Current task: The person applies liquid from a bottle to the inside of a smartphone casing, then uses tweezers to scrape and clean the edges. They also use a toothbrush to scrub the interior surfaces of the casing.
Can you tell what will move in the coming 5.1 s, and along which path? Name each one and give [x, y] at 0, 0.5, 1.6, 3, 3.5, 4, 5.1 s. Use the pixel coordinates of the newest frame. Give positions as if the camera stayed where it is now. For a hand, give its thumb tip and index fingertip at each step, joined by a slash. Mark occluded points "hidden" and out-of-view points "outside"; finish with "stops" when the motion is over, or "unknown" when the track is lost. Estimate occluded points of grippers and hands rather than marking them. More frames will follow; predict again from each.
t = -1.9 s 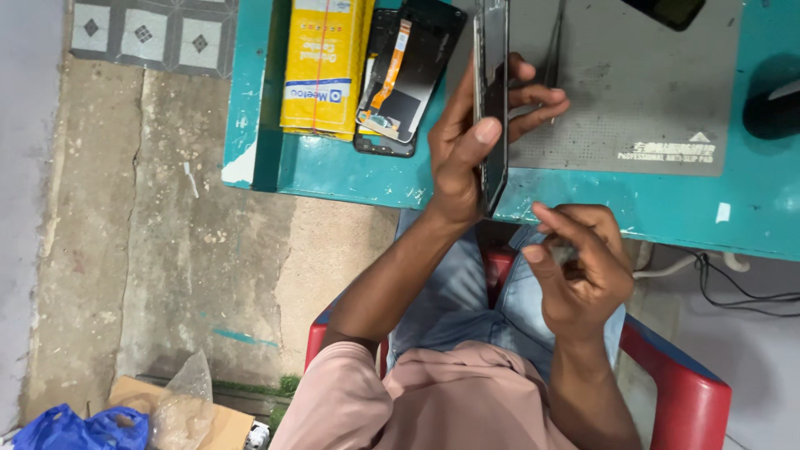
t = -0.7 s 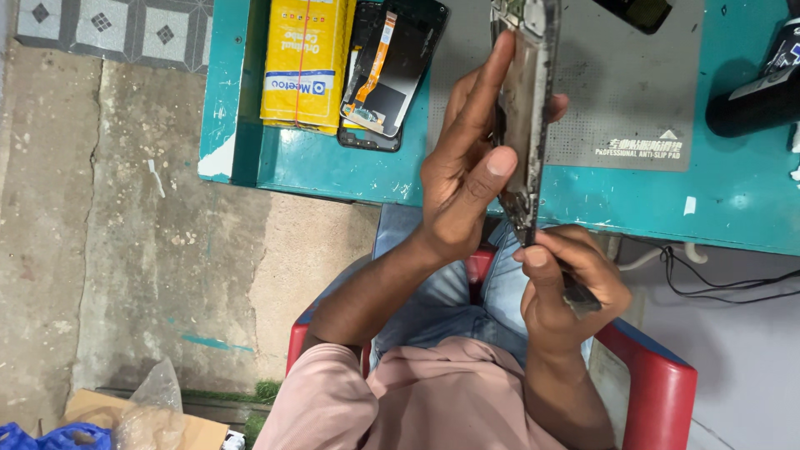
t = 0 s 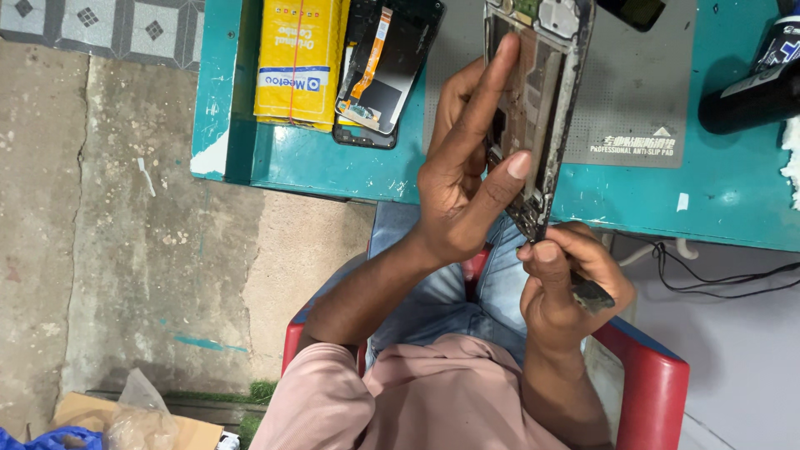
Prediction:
smartphone casing frame: [532, 110] [535, 114] [497, 122] [564, 156] [573, 156] [595, 155] [592, 168]
green and black toothbrush: [579, 285] [585, 286] [585, 253] [644, 232] [644, 220] [660, 211] [697, 245]
left hand: [523, 163]/[499, 70] [530, 166]/[463, 48] [538, 147]/[491, 93] [574, 199]/[544, 137] [571, 190]/[549, 134] [555, 177]/[562, 129] [528, 147]/[579, 153]
right hand: [545, 248]/[546, 234] [546, 250]/[549, 237] [569, 222]/[569, 201] [588, 189]/[615, 171] [600, 169]/[628, 152] [590, 164]/[638, 141] [628, 206]/[618, 202]

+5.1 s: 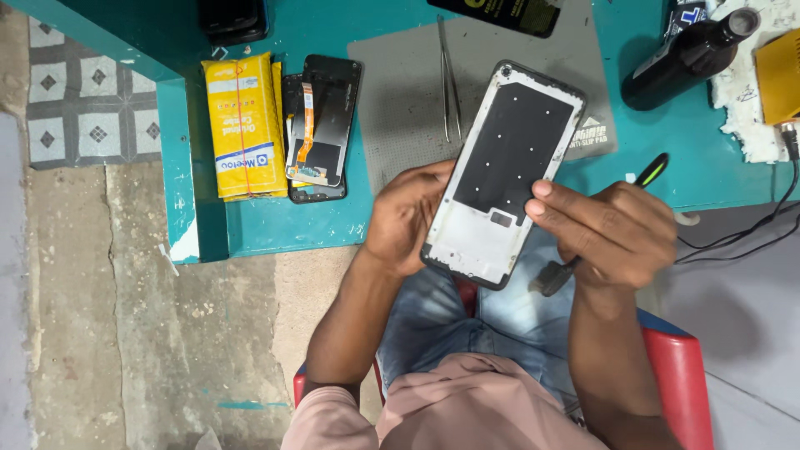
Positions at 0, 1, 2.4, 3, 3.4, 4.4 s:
smartphone casing frame: [502, 175] [455, 191] [463, 188] [404, 146] [405, 147] [403, 141]
green and black toothbrush: [602, 225] [561, 262] [542, 256] [593, 146] [616, 89] [616, 89]
left hand: [443, 171]/[493, 162] [456, 234]/[445, 186] [464, 238]/[445, 195] [415, 158]/[396, 132] [408, 146]/[390, 141] [437, 227]/[403, 63]
right hand: [540, 203]/[530, 201] [510, 249]/[519, 232] [507, 240]/[507, 228] [566, 144]/[595, 97] [475, 164]/[485, 113] [440, 203]/[429, 173]

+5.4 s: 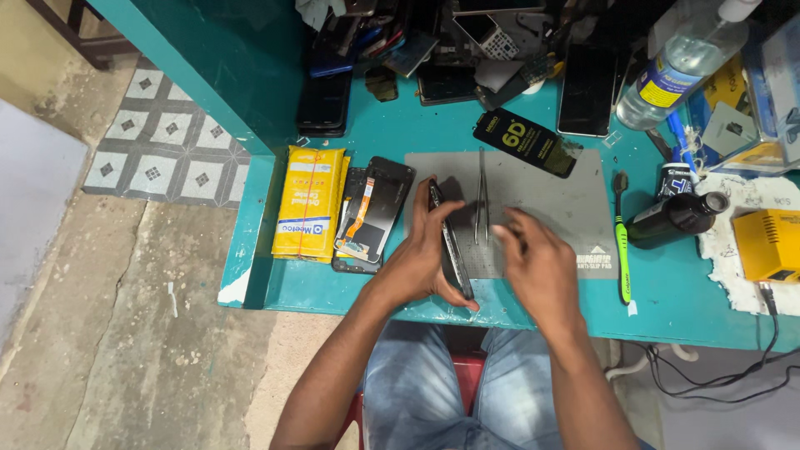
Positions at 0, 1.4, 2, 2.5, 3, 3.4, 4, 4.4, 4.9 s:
metal tweezers: [481, 196] [568, 196] [561, 202] [572, 242] [562, 240] [564, 242] [556, 245] [547, 245] [539, 252]
left hand: [473, 315]/[457, 199] [475, 321]/[467, 209] [474, 321]/[467, 209] [474, 319]/[464, 208] [473, 322]/[463, 209] [467, 325]/[465, 212] [462, 324]/[459, 214] stops
right hand: [497, 235]/[507, 218] [544, 256]/[552, 225] [523, 262]/[541, 229] [516, 259]/[523, 240] [512, 259]/[518, 239] [507, 261]/[529, 231] [515, 257]/[522, 233] [510, 256]/[517, 238] [501, 261]/[514, 246]

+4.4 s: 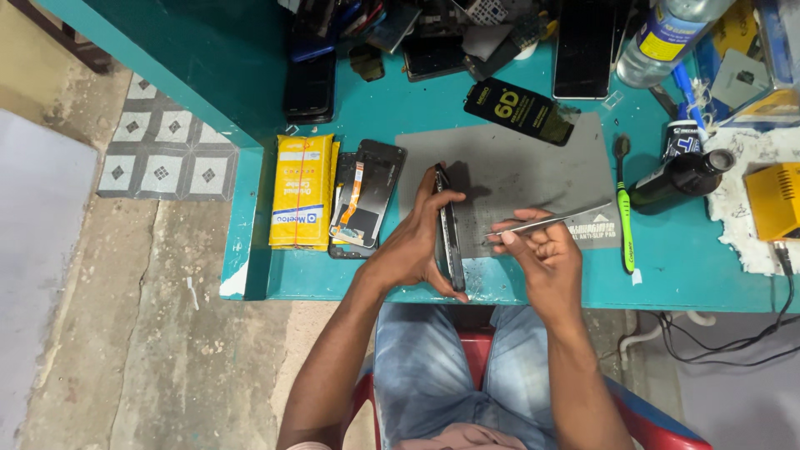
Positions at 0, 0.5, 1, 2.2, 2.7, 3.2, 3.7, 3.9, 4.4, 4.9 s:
smartphone casing frame: [450, 230] [454, 226] [456, 227] [449, 223] [447, 228] [446, 228] [448, 230] [449, 228] [447, 223] [461, 199]
metal tweezers: [545, 221] [535, 229] [533, 226] [523, 211] [521, 216] [522, 221] [524, 234] [526, 238] [527, 242] [531, 217]
left hand: [460, 305]/[458, 192] [459, 306]/[459, 179] [464, 304]/[460, 179] [458, 313]/[451, 185] [457, 316]/[449, 191] [459, 314]/[450, 196] [460, 313]/[450, 197] [459, 310]/[449, 194] [456, 306]/[449, 191] [469, 279]/[466, 164]
right hand: [510, 234]/[517, 215] [501, 240]/[513, 224] [500, 235]/[510, 221] [482, 221]/[515, 209] [481, 226]/[513, 214] [481, 230]/[512, 218] [483, 243]/[514, 231] [484, 246]/[513, 235] [487, 253]/[515, 237] [494, 232]/[521, 216]

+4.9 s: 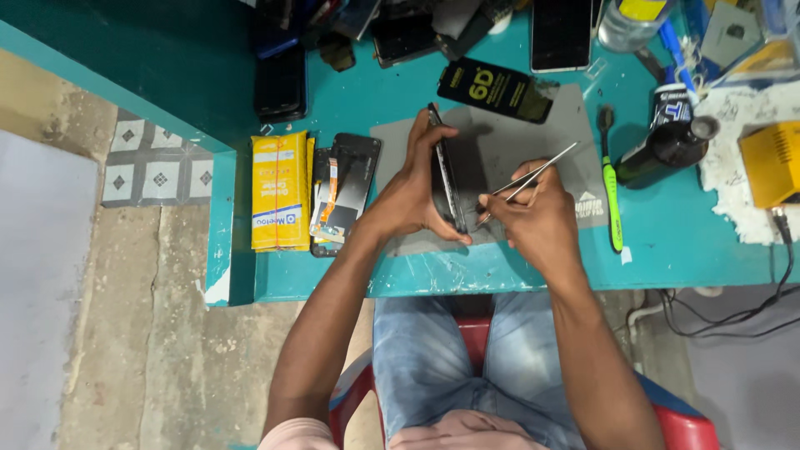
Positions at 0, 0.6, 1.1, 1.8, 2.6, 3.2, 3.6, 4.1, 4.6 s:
smartphone casing frame: [448, 170] [444, 174] [442, 175] [442, 176] [439, 179] [442, 182] stops
metal tweezers: [525, 179] [522, 186] [522, 185] [523, 191] [519, 190] [522, 194] [518, 194] [512, 184] [502, 173]
left hand: [466, 251]/[448, 132] [462, 250]/[446, 133] [460, 258]/[440, 139] [456, 255]/[438, 139] [454, 259]/[430, 142] stops
right hand: [486, 200]/[515, 179] [482, 205]/[511, 185] [480, 205]/[509, 187] [480, 211]/[507, 194] [478, 217]/[504, 196] [481, 217]/[507, 199] [477, 208]/[505, 193] [481, 192]/[505, 181] [477, 177]/[500, 165]

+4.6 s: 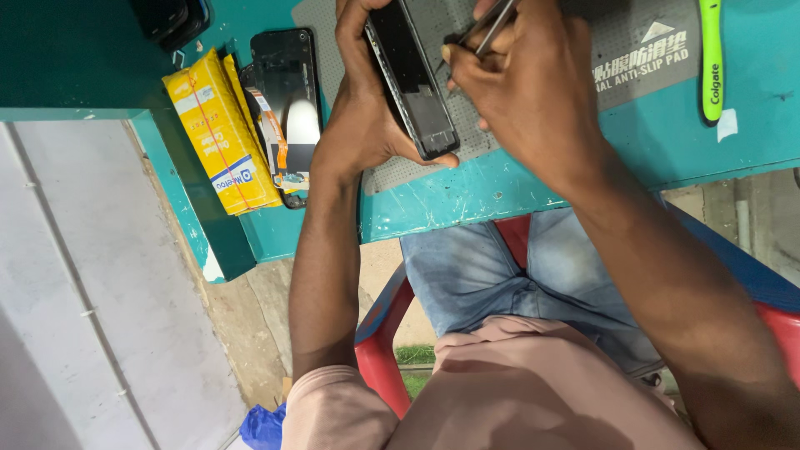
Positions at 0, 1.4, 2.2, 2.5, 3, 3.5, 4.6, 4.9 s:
smartphone casing frame: [408, 71] [406, 66] [387, 67] [376, 93] [358, 132] [355, 121] [398, 87] [398, 88]
metal tweezers: [490, 25] hidden outside outside outside outside outside outside
left hand: [453, 172]/[370, 7] [458, 174]/[373, 6] [443, 180]/outside [416, 224]/outside [392, 260]/[272, 30] [402, 245]/[278, 23] [438, 202]/outside [435, 205]/outside
right hand: [448, 48]/[482, 12] outside outside outside outside outside outside outside

